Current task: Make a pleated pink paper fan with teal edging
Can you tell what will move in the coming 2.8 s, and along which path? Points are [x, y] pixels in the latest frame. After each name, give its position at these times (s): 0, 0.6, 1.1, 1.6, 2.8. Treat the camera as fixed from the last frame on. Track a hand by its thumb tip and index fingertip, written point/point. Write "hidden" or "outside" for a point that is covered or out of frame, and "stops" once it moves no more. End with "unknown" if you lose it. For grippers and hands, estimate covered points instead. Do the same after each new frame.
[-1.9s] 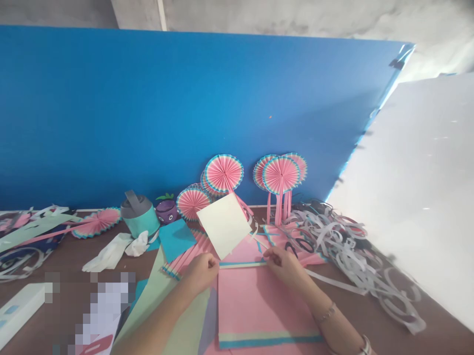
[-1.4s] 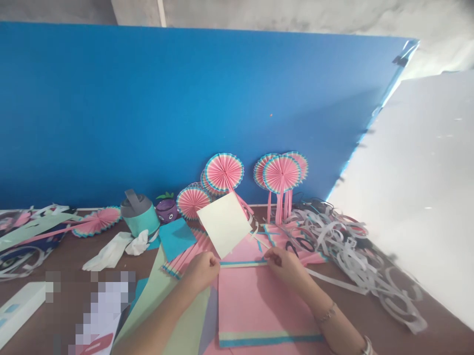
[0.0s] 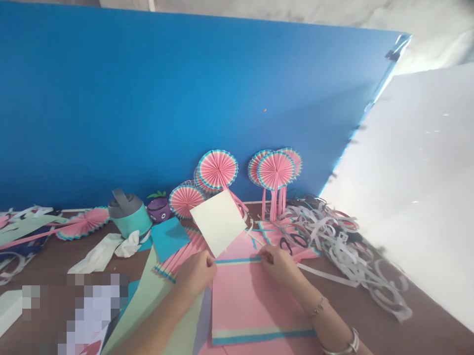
pink paper sheet with teal edging: [257, 300] [257, 300] [257, 300] [256, 299] [237, 301]
thin pale green paper strip: [238, 263] [238, 264] [237, 264] [237, 264] [207, 295]
left hand: [208, 265]/[210, 270] [208, 265]/[208, 263] [209, 267]/[211, 263] [208, 265]/[211, 265] [199, 242]/[202, 232]
right hand: [268, 261]/[260, 258] [269, 264]/[260, 260] [268, 264]/[255, 258] [267, 267]/[264, 275] [254, 259]/[247, 248]

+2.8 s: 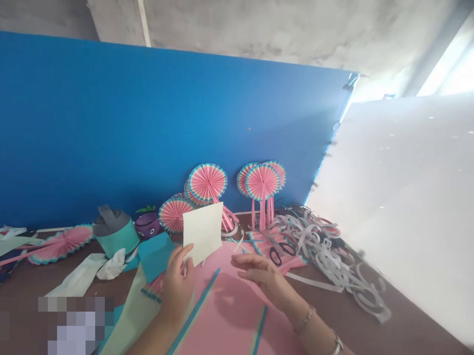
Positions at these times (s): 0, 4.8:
black-handled scissors: [278, 248] [247, 261]

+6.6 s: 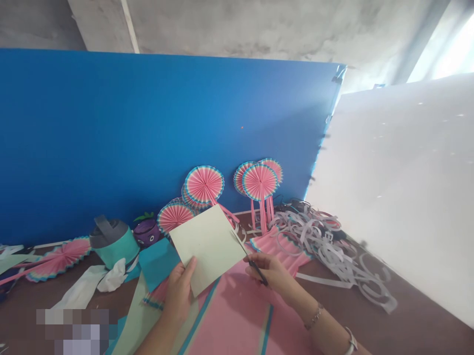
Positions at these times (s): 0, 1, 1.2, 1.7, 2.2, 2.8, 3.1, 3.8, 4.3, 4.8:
pale green square paper: [207, 248] [209, 249] [212, 251] [213, 250] [216, 253] [221, 258] [221, 258] [227, 263] stops
black-handled scissors: [250, 260] [250, 261] [251, 259] [251, 258] [252, 259] [252, 255] [252, 254] [255, 254] [257, 251] [256, 249]
left hand: [198, 256]/[201, 252] [199, 256]/[202, 251] [202, 257]/[205, 253] [203, 258]/[208, 254] [205, 259]/[209, 252] [209, 263]/[215, 258] [209, 263]/[215, 257] [213, 265]/[219, 262] [215, 268]/[221, 266] [217, 268]/[222, 267]
right hand: [243, 270]/[244, 264] [242, 269]/[244, 264] [243, 268]/[244, 264] [241, 269]/[242, 263] [247, 270]/[245, 263] [247, 264]/[245, 261] stops

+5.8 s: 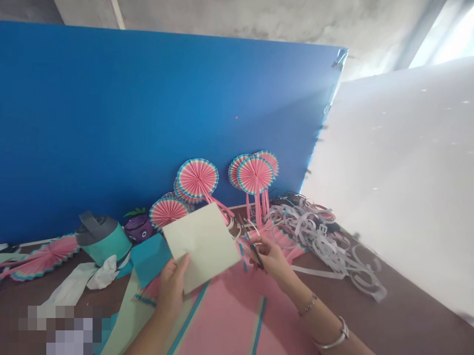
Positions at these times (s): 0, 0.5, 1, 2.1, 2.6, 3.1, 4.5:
pink paper sheet with teal edging: [226, 314] [226, 314] [226, 314] [222, 323] [223, 337] stops
pale green square paper: [201, 247] [157, 242] hidden [170, 268] stops
black-handled scissors: [253, 248] [274, 228] [282, 236] hidden [276, 239] stops
thin pale green paper strip: [254, 257] [254, 257] [254, 257] [252, 251] [217, 279] [212, 290] [226, 269]
left hand: [190, 253]/[192, 251] [154, 258]/[151, 251] unknown
right hand: [245, 249]/[249, 245] [272, 235]/[273, 228] [284, 237]/[289, 237] [261, 248]/[256, 252] [246, 268]/[240, 270] [246, 276]/[238, 279] [264, 240]/[257, 248]

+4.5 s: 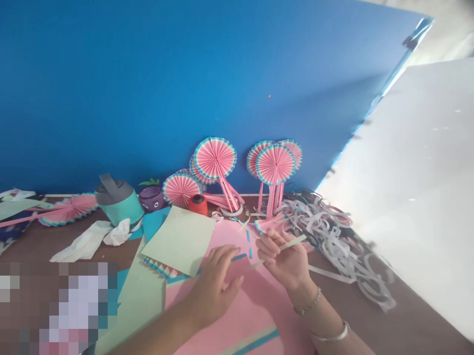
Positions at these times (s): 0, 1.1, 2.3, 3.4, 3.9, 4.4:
thin pale green paper strip: [280, 250] [234, 262] [219, 267] [230, 265] stops
left hand: [236, 276]/[245, 257] [227, 268]/[234, 274] [202, 247]/[205, 252] [229, 279]/[235, 278] [229, 278]/[232, 276] [226, 281]/[229, 279]
right hand: [278, 231]/[270, 237] [242, 268]/[237, 273] [247, 256]/[239, 258] [247, 259]/[235, 251] [247, 260]/[235, 252] [249, 263]/[235, 256]

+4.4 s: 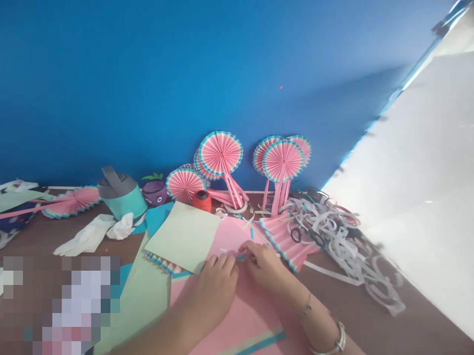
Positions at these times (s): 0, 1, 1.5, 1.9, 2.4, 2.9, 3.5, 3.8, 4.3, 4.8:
pink paper sheet with teal edging: [227, 307] [227, 307] [227, 307] [227, 307] [227, 307] [229, 300] [232, 301] [229, 295] [261, 238] [272, 222]
pale green square paper: [184, 237] [184, 237] [184, 237] [184, 237] [184, 237] [184, 237] [184, 237] [184, 237] [177, 236] [271, 291]
left hand: [230, 279]/[233, 277] [229, 279]/[234, 275] [227, 282]/[232, 279] [229, 280]/[240, 265] [228, 264]/[232, 254] [227, 260]/[230, 268] [230, 260]/[236, 264] [228, 258]/[236, 262] [197, 246]/[204, 220] [272, 313]/[274, 306]
right hand: [254, 261]/[239, 253] [259, 258]/[247, 253] [257, 256]/[249, 252] [256, 253]/[255, 256] [256, 252]/[255, 260] [258, 252]/[256, 259] [268, 232]/[264, 218] [254, 251]/[249, 250] [293, 226]/[294, 227] [295, 226]/[292, 224]

